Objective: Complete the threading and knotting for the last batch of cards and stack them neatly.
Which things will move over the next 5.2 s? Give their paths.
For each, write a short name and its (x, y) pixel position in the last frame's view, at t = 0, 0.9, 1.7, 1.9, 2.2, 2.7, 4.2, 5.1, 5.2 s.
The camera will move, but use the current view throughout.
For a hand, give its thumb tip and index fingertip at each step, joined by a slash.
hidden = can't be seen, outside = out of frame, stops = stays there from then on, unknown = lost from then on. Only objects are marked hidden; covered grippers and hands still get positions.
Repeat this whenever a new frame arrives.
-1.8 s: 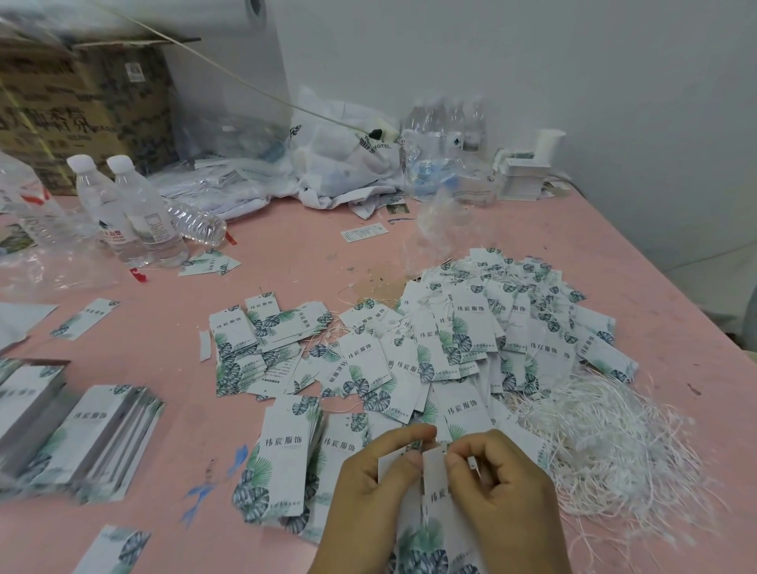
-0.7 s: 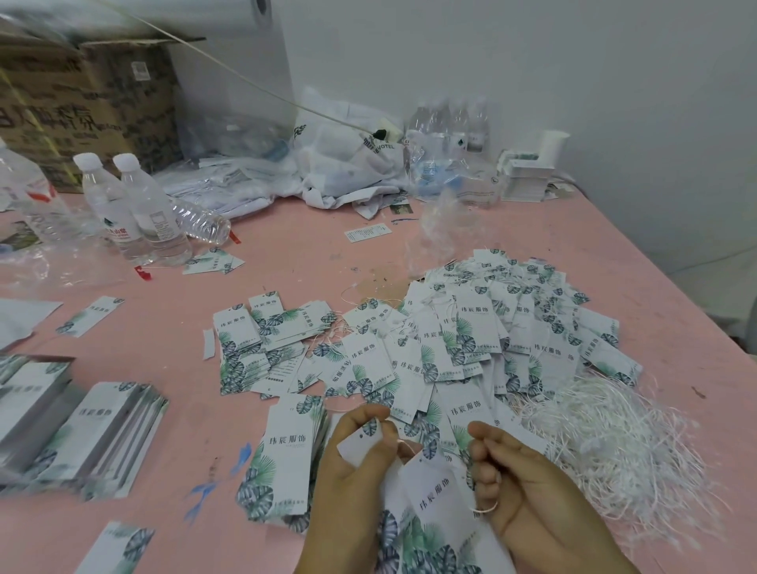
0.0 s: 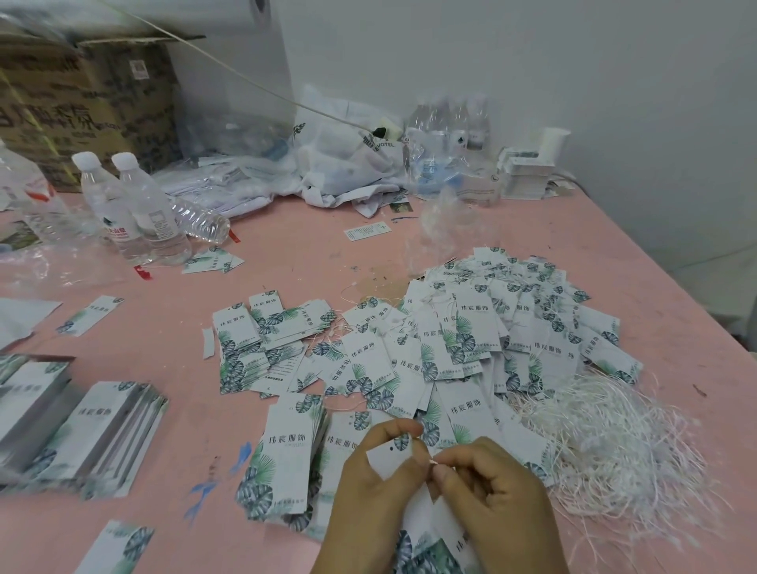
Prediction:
leaf-print hang tag pair: (414, 503) (421, 508) (421, 505) (399, 505) (394, 506) (392, 506) (428, 505) stops
white tag string: (431, 462) (432, 448) (433, 440) (385, 442) (377, 443) (374, 443) (451, 462) stops
left hand: (430, 453)/(424, 432) (439, 464)/(434, 465) (406, 438)/(419, 445) (356, 421)/(383, 437) (351, 420)/(377, 435) (350, 421)/(373, 439) (445, 481)/(446, 464) (451, 476)/(443, 485) (443, 470)/(434, 481)
right hand: (430, 476)/(426, 476) (432, 463)/(435, 456) (452, 452)/(448, 439) (482, 473)/(466, 438) (485, 486)/(466, 467) (472, 506)/(473, 509) (447, 474)/(455, 453) (463, 465)/(465, 449) (472, 459)/(471, 445)

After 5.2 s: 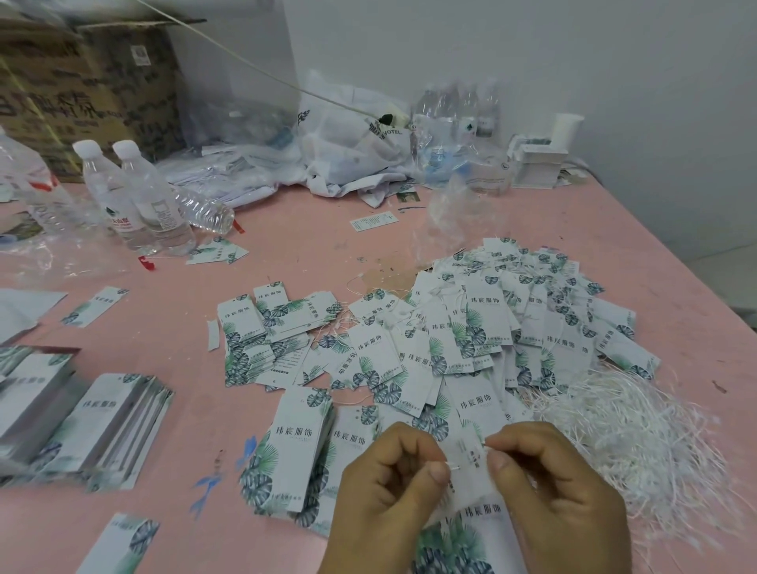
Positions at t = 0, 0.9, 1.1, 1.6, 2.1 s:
leaf-print hang tag pair: (441, 499) (449, 505) (449, 505) (447, 517) (428, 500)
white tag string: (466, 462) (455, 468) (456, 468) (457, 472) (422, 474)
left hand: (456, 470)/(446, 481) (456, 475)/(450, 477) (458, 478)/(453, 481) (468, 487)/(457, 481) (436, 472)/(427, 472)
right hand: (485, 457)/(484, 444) (464, 486)/(456, 468) (456, 481)/(453, 467) (460, 498)/(460, 486) (454, 487)/(449, 420)

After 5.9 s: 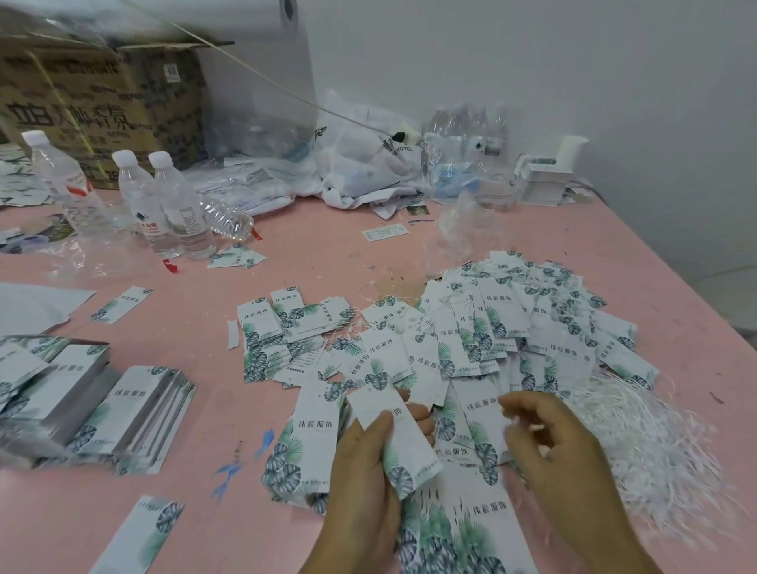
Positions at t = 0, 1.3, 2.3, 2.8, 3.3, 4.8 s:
leaf-print hang tag pair: hidden (447, 468) (411, 456) (412, 460) (413, 462) (433, 505)
white tag string: hidden hidden (602, 428) (609, 417) (632, 386) (459, 425)

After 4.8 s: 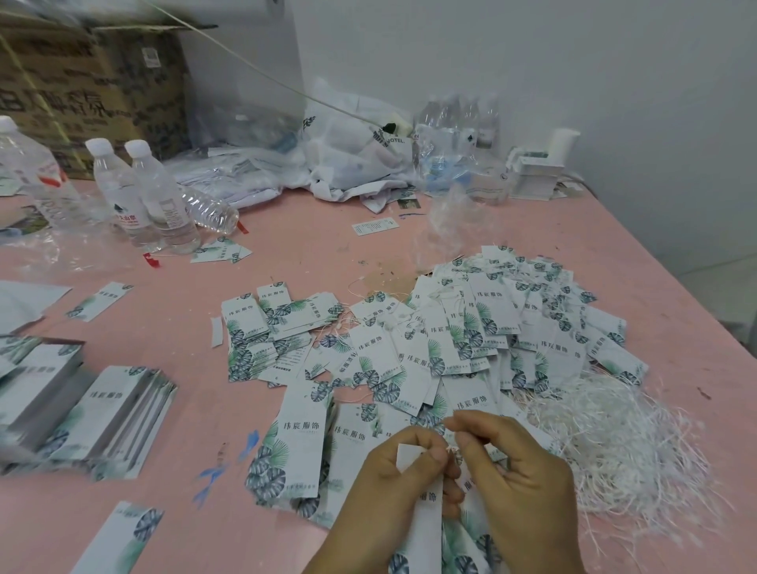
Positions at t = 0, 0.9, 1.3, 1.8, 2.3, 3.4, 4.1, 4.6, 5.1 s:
leaf-print hang tag pair: (420, 509) (417, 501) (407, 496) (415, 502) (423, 514) (437, 493) (428, 493) (415, 485) (414, 485)
white tag string: (447, 426) (431, 434) (460, 412) (475, 442) (450, 455) (441, 436) (463, 473) (460, 454) (434, 443)
left hand: (449, 448)/(451, 461) (421, 424)/(437, 434) (405, 416)/(413, 428) (422, 431)/(426, 439) (455, 456)/(451, 459) (436, 446)/(435, 406) (443, 457)/(438, 419) (430, 434)/(422, 414) (437, 434)/(426, 416)
right hand: (454, 436)/(451, 415) (453, 445)/(448, 422) (530, 404)/(531, 381) (530, 435)/(517, 394) (442, 462)/(425, 435) (441, 441)/(440, 436) (437, 446)/(440, 446) (464, 429)/(452, 421) (430, 448)/(427, 428)

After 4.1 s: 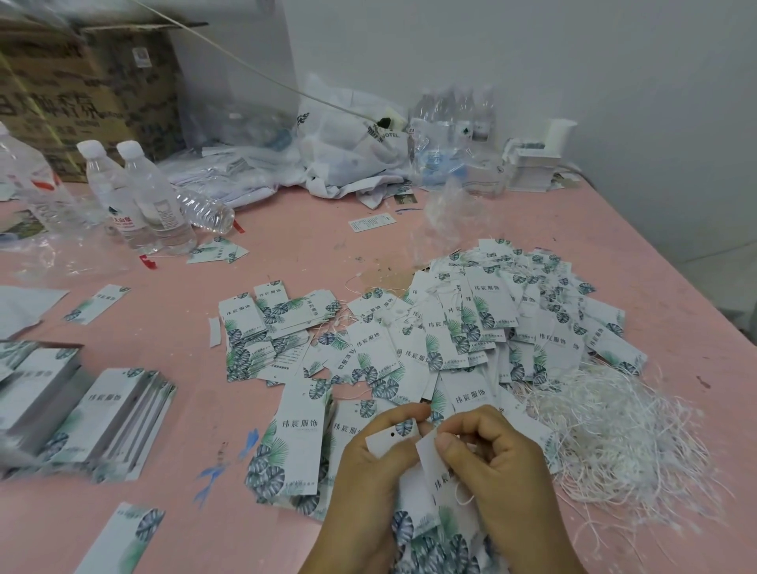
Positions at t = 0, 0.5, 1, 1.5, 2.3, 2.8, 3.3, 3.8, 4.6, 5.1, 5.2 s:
leaf-print hang tag pair: (426, 488) (413, 480) (412, 481) (413, 479) (432, 482) (437, 483) (413, 482) (413, 495) (440, 478) (420, 445) (424, 451)
white tag string: (461, 467) (458, 448) (432, 438) (424, 425) (438, 431) (435, 429) (434, 424) (419, 455) (443, 433) (452, 428) (445, 429)
left hand: (441, 452)/(435, 414) (427, 429)/(419, 410) (434, 429)/(423, 411) (400, 410)/(417, 413) (405, 432)/(444, 437) (442, 445)/(443, 438) (412, 432)/(411, 436) (396, 418)/(404, 435) (374, 410)/(383, 411) (372, 394)/(380, 407) (408, 407)/(407, 413)
right hand: (435, 441)/(437, 441) (462, 423)/(450, 416) (428, 443)/(424, 423) (430, 438)/(434, 434) (431, 441)/(437, 441) (429, 446)/(434, 443) (456, 430)/(442, 413) (457, 470)/(446, 479) (509, 402)/(492, 390) (505, 438)/(465, 407) (482, 445)/(453, 415)

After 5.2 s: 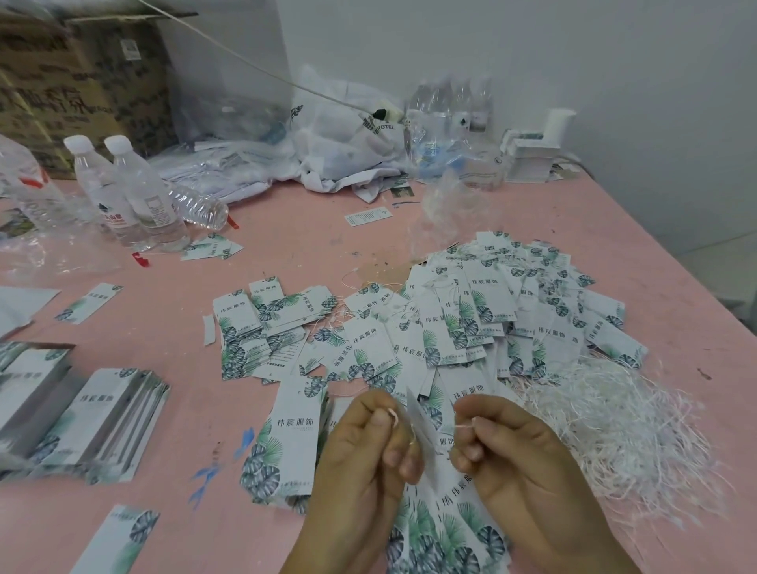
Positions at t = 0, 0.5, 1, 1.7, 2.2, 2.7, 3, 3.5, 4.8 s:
leaf-print hang tag pair: (421, 450) (434, 467) (432, 471) (435, 462) (436, 470) (440, 472) (443, 468) (439, 467) (463, 448)
white tag string: (442, 427) (436, 430) (436, 435) (443, 433) (439, 441) (442, 446) (442, 442) (437, 442) (417, 422)
left hand: (405, 405)/(404, 411) (425, 439)/(428, 427) (432, 447)/(431, 442) (436, 445)/(434, 445) (438, 445)/(435, 450) (443, 453)/(440, 454) (437, 444)/(444, 440) (434, 438)/(436, 431) (409, 415)/(416, 429)
right hand: (480, 444)/(450, 412) (456, 435)/(446, 413) (439, 444)/(438, 427) (462, 435)/(450, 429) (450, 444)/(440, 447) (437, 447)/(438, 456) (438, 437)/(441, 461) (443, 445)/(448, 475) (453, 438)/(427, 410)

